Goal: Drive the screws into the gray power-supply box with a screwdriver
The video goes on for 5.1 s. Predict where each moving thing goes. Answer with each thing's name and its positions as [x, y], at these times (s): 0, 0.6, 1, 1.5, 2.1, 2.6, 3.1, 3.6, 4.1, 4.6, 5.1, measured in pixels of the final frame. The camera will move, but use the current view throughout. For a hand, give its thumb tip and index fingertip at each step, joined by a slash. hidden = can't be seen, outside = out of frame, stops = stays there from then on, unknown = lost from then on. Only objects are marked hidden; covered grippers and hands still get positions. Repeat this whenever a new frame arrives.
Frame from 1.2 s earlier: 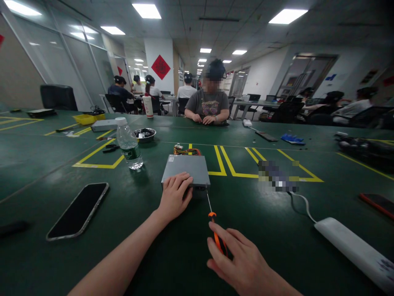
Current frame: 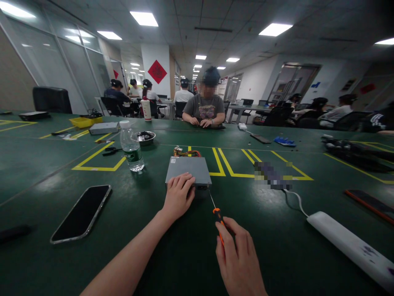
orange and black screwdriver: [219, 219] [222, 218] [221, 218] [222, 218] [225, 217] [223, 217] [223, 217] [226, 215] [226, 214] [222, 217] [221, 216]
right hand: [222, 237]/[217, 224] [225, 239]/[219, 225] [224, 241]/[221, 226] [226, 242]/[222, 225] [227, 238]/[225, 223] [226, 238]/[223, 223] [225, 236]/[221, 222] [226, 235]/[223, 221] [226, 234]/[224, 220] [226, 237]/[221, 221] [225, 237]/[220, 220]

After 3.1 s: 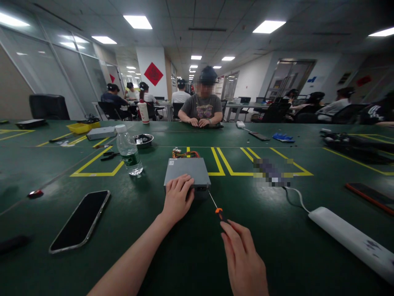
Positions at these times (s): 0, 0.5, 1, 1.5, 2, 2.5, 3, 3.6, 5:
orange and black screwdriver: [222, 218] [225, 215] [225, 215] [222, 218] [221, 217] [226, 220] [214, 222] [208, 222] [199, 224]
right hand: [225, 238]/[221, 223] [226, 237]/[222, 222] [226, 235]/[223, 221] [226, 238]/[221, 222] [225, 239]/[220, 221] [227, 234]/[229, 222] [216, 234]/[215, 222] [210, 238]/[208, 221] [199, 247]/[192, 227]

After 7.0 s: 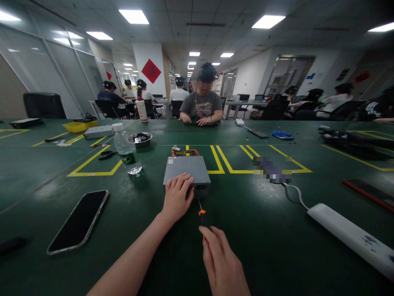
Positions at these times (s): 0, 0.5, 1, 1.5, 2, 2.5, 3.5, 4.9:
orange and black screwdriver: [204, 222] [207, 222] [200, 223] [203, 221] [204, 220] [221, 208] [225, 218] [208, 221]
right hand: [205, 244]/[200, 226] [208, 235]/[207, 220] [200, 243]/[196, 221] [205, 243]/[200, 223] [204, 237]/[198, 219] [224, 230]/[221, 209] [225, 229]/[218, 221] [212, 234]/[205, 232]

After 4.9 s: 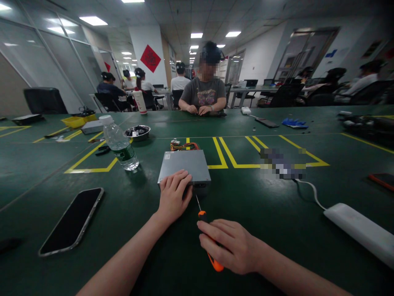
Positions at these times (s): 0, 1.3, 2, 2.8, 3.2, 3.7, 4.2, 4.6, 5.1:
orange and black screwdriver: [206, 229] [197, 230] [197, 229] [200, 230] stops
right hand: [209, 246]/[202, 242] [199, 271]/[197, 262] [199, 275]/[190, 258] [203, 277]/[197, 258] [205, 275]/[201, 254] [205, 277]/[198, 255] [207, 273]/[198, 253] [205, 278]/[197, 251] [206, 277]/[197, 250]

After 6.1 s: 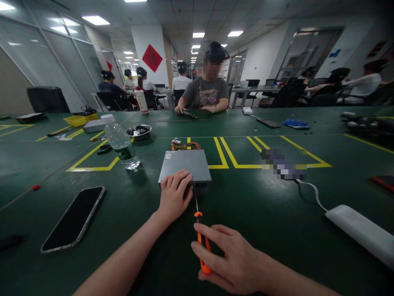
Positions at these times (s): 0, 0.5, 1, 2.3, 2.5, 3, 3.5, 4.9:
orange and black screwdriver: [200, 228] [202, 228] [221, 228] [215, 228] stops
right hand: [204, 273]/[196, 248] [204, 278]/[200, 247] [228, 272]/[223, 245] [224, 276]/[213, 251] [224, 274]/[219, 249] [224, 272]/[220, 249] [228, 276]/[217, 248] [220, 282]/[215, 247]

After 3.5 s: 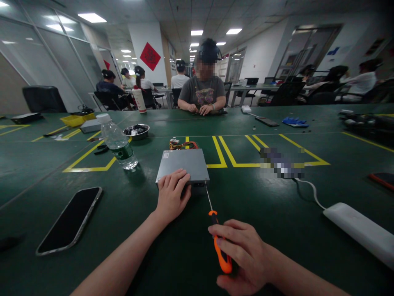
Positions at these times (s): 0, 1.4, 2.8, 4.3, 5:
orange and black screwdriver: [216, 227] [215, 228] [202, 230] [198, 230] [196, 230]
right hand: [224, 277]/[214, 248] [217, 283]/[212, 248] [203, 268]/[202, 251] [198, 281]/[197, 251] [198, 276]/[196, 259]

